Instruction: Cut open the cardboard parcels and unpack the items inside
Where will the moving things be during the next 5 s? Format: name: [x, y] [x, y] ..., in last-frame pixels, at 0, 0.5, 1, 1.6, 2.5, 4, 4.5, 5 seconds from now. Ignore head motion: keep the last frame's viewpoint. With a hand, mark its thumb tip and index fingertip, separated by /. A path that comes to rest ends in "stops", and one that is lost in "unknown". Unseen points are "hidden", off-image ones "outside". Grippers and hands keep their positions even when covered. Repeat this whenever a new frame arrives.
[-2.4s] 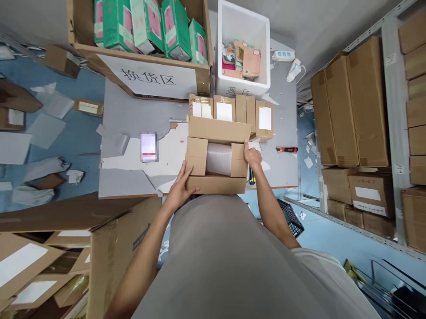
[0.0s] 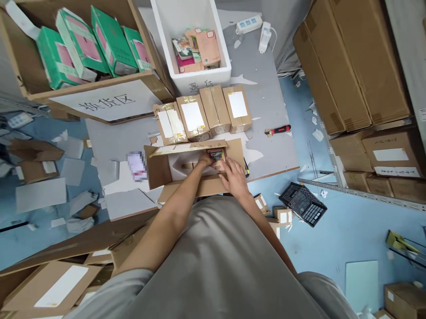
flat pink printed packet: [216, 158] [212, 157] [150, 134] [71, 130] [48, 173] [112, 160] [141, 151] [182, 176]
left hand: [217, 162]/[212, 160] [206, 161]/[207, 162] [153, 139]/[128, 118] [114, 140]/[143, 132] [88, 173]/[127, 156] [140, 155]/[142, 157] [155, 140]/[164, 142] [172, 164]/[188, 162]
right hand: [221, 174]/[221, 162] [221, 168]/[217, 153] [191, 141]/[195, 141] [157, 143]/[172, 124] [114, 162]/[142, 143] [184, 145]/[188, 124] [191, 140]/[199, 145] [220, 157]/[210, 158]

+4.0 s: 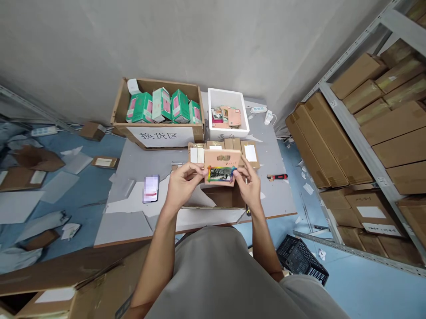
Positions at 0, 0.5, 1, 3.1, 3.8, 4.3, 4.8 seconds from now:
large open cardboard box: [212, 202] [212, 202] [212, 202] hidden hidden outside outside
flat pink printed packet: [222, 167] [221, 165] [218, 192] hidden hidden hidden hidden
left hand: [210, 171]/[201, 174] [220, 164]/[214, 168] [216, 183]/[219, 187] unknown
right hand: [234, 170]/[234, 159] [239, 168]/[237, 173] [249, 183]/[237, 185] unknown

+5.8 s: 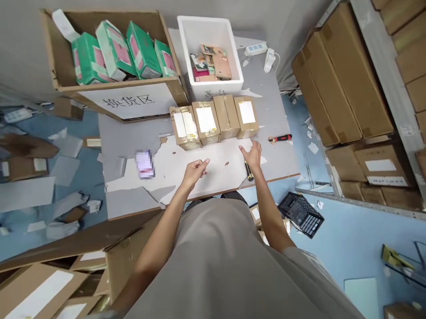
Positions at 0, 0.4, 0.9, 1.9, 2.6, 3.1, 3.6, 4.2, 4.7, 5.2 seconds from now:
small parcel with white label: [246, 115] [246, 114] [262, 131] [212, 171] [213, 170] [212, 167] [213, 172] [213, 171] [211, 171] [211, 167]
left hand: [212, 160]/[202, 171] [219, 153]/[216, 170] [214, 168]/[212, 157] [198, 186]/[192, 174] [195, 176]/[197, 182] [200, 186]/[198, 182] [193, 177]/[194, 178] [200, 188]/[198, 181] [192, 181]/[195, 180] [196, 185]/[196, 182]
right hand: [239, 146]/[249, 140] [242, 132]/[254, 124] [262, 150]/[275, 138] [225, 179]/[233, 161] [233, 167]/[231, 170] [231, 174]/[231, 171] [231, 164]/[232, 168] [232, 177]/[231, 172] [232, 172]/[230, 171] [230, 176]/[230, 173]

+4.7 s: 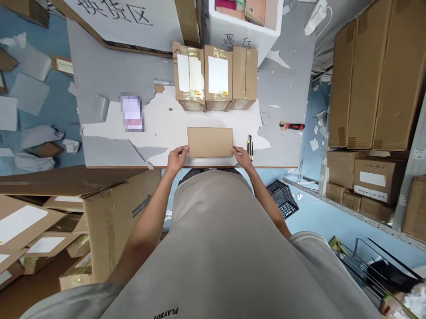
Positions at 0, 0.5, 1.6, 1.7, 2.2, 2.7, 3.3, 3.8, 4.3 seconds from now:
small parcel with white label: [210, 142] [210, 137] [225, 145] [226, 145] [207, 142] [189, 142] [206, 141] [207, 145] [207, 145]
row of three taped parcels: [218, 78] [218, 78] [218, 78] [218, 78] [218, 78] [218, 78] [218, 78] [218, 80] [241, 82]
left hand: [186, 147]/[189, 147] [190, 153]/[190, 150] [229, 158]/[235, 150] [233, 161]/[240, 151] [204, 144]/[186, 139] [171, 137]/[164, 140] [191, 132]/[180, 129] [194, 96]/[184, 88] [222, 105]/[209, 92]
right hand: [232, 149]/[229, 148] [229, 153]/[229, 150] [248, 142]/[244, 149] [248, 141]/[245, 149] [214, 142]/[225, 143] [180, 142]/[186, 141] [229, 132]/[236, 131] [242, 100]/[249, 93] [260, 111]/[268, 105]

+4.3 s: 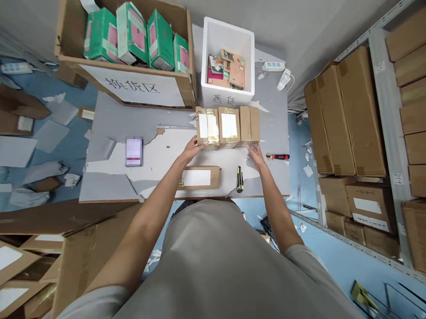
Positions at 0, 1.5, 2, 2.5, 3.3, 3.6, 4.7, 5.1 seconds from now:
yellow and black utility knife: [240, 179] [186, 179] [187, 180] [212, 179] [212, 177] [219, 175] [223, 175] [225, 170]
left hand: [211, 144]/[202, 134] [182, 181]/[184, 173] [183, 180]/[185, 172] [182, 180]/[184, 172] [181, 179]/[180, 172] [180, 178]/[179, 172] [175, 178]/[174, 171] [179, 180]/[175, 174]
right hand: [246, 146]/[254, 140] [189, 183]/[195, 177] [196, 180]/[200, 178] [221, 180]/[221, 177] [221, 176]/[217, 175] [227, 175]/[224, 176] [222, 173]/[219, 174] [223, 172]/[222, 168]

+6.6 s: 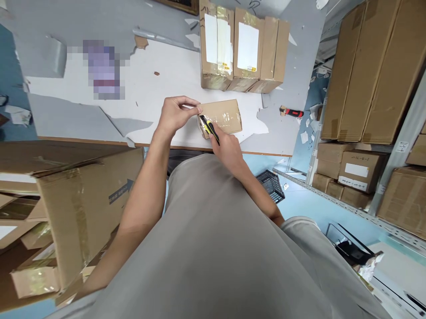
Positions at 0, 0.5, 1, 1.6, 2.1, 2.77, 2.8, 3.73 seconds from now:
small parcel with white label: [220, 118] [219, 120] [219, 119] [217, 117] [218, 116] [220, 117] [220, 117] [188, 94]
yellow and black utility knife: [210, 128] [206, 137] [250, 125] [241, 123] [241, 126] [248, 129] [247, 127] [183, 95]
left hand: [201, 111]/[198, 105] [200, 111]/[198, 107] [212, 113]/[209, 100] [232, 129]/[236, 118] [233, 129]/[236, 119] [174, 108]/[169, 112] [165, 104]/[161, 109] [127, 72]/[129, 67]
right hand: [209, 132]/[211, 122] [213, 148]/[212, 136] [249, 129]/[248, 124] [242, 128]/[240, 118] [244, 135]/[242, 130] [248, 133]/[245, 126] [247, 131]/[244, 123] [173, 95]/[184, 98]

